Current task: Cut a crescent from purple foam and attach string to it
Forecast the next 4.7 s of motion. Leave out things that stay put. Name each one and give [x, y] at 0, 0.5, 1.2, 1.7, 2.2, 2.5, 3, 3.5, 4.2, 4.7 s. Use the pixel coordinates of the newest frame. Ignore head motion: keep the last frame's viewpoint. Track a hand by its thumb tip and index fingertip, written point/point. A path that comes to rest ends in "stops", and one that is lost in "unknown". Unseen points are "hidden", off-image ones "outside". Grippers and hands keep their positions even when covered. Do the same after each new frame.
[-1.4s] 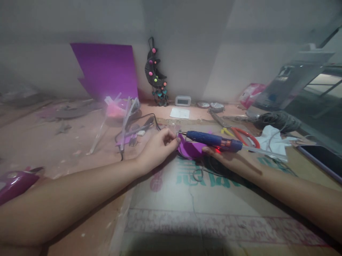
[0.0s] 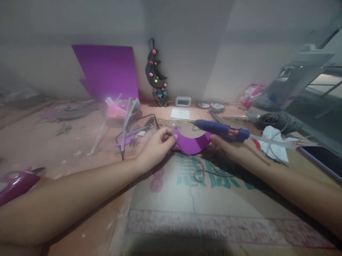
blue hot glue gun: [222, 130] [211, 103] [193, 96] [193, 105] stops
purple foam crescent: [192, 146] [199, 149] [200, 152] [200, 152] [191, 144] [183, 134] [179, 135] [190, 156] [188, 176] [190, 171]
gray yarn string: [203, 171] [203, 171] [203, 171] [203, 171] [199, 164] [188, 151] [188, 119] [202, 137] [191, 146] [190, 141]
left hand: [179, 135]/[174, 140] [181, 137]/[176, 142] [183, 140]/[178, 144] [182, 140]/[177, 144] [175, 132]/[169, 136] [171, 129]/[167, 132] [164, 116]/[159, 119] [172, 127]/[166, 131] [181, 143]/[180, 142] [184, 141]/[179, 146]
right hand: [209, 134]/[210, 137] [205, 112]/[210, 111] [192, 101]/[195, 100] [195, 112]/[199, 113] [199, 133]/[197, 136] [195, 149]/[192, 133] [208, 147]/[199, 144] [223, 122]/[217, 114] [189, 147]/[179, 132] [189, 138]/[191, 142]

